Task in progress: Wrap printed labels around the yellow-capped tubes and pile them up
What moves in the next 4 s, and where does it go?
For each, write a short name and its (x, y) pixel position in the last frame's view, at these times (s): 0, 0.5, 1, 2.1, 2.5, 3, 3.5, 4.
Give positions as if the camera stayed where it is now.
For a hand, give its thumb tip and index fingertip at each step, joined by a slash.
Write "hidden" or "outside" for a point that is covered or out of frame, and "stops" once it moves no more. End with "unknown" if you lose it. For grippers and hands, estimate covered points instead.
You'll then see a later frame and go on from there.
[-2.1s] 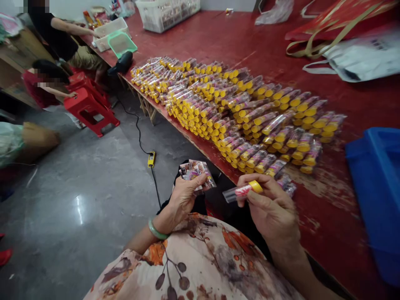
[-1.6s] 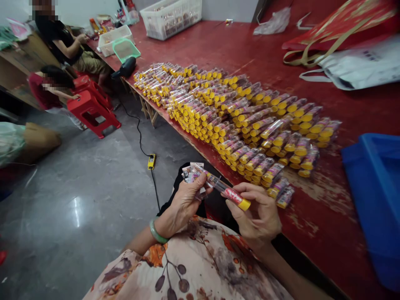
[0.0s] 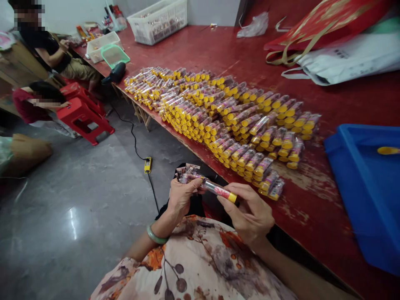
stack of printed labels: (188, 174) (191, 178) (192, 182) (190, 180) (193, 183) (192, 180) (197, 180) (203, 183)
yellow-capped clear tube: (219, 191) (220, 197) (212, 204) (216, 196) (212, 190) (207, 181) (214, 181) (220, 184)
left hand: (204, 179)/(200, 180) (206, 181)/(203, 180) (205, 182)/(203, 180) (202, 180)/(202, 182) (210, 188)/(208, 188) (209, 185)/(208, 188) (214, 185)/(211, 188) (222, 192)/(214, 196)
right hand: (222, 197)/(227, 190) (224, 192)/(220, 188) (215, 195)/(215, 193) (221, 208)/(211, 206) (220, 207)/(219, 198) (217, 194)/(219, 188) (223, 194)/(222, 190) (229, 198)/(229, 195)

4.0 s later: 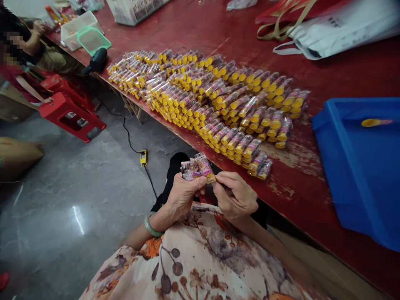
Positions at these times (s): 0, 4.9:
stack of printed labels: (191, 169) (149, 169)
yellow-capped clear tube: (375, 122) (177, 180)
left hand: (208, 176)/(202, 181) (156, 165)/(159, 167)
right hand: (216, 181)/(215, 178) (185, 169)/(181, 166)

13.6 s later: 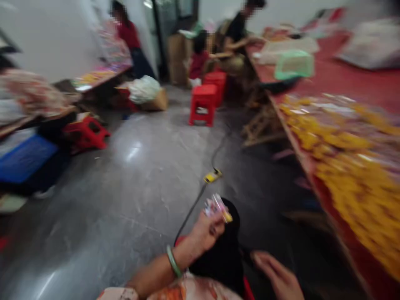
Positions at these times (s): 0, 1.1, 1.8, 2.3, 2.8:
stack of printed labels: (211, 208) outside outside outside hidden
yellow-capped clear tube: (222, 208) outside outside outside hidden
left hand: (224, 210)/(221, 210) outside unknown

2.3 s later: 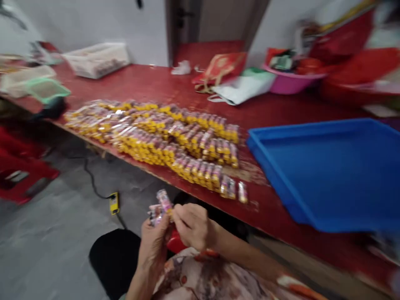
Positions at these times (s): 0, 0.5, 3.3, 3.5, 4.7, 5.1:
stack of printed labels: (156, 214) (206, 205) (111, 261) (76, 264) (87, 267) (92, 263)
yellow-capped clear tube: (166, 203) (219, 198) (140, 239) (133, 234) (101, 268) (105, 263)
left hand: (171, 213)/(170, 218) (226, 214)/(220, 208) (115, 256)/(125, 243) (82, 257)/(91, 257) (88, 254)/(104, 253) (89, 252)/(111, 250)
right hand: (181, 226)/(173, 220) (218, 202)/(217, 195) (120, 246)/(139, 242) (116, 224)/(124, 227) (105, 263)/(92, 265) unknown

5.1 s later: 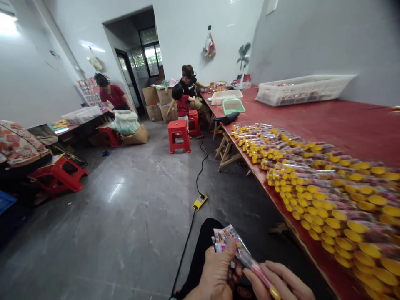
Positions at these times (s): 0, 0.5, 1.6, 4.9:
stack of printed labels: (222, 239) (225, 245) (264, 254) (209, 253)
yellow-capped clear tube: (257, 269) (257, 268) (284, 263) hidden
left hand: (234, 235)/(233, 248) (246, 248)/(240, 254) (287, 270)/(279, 280) (206, 256)/(209, 262)

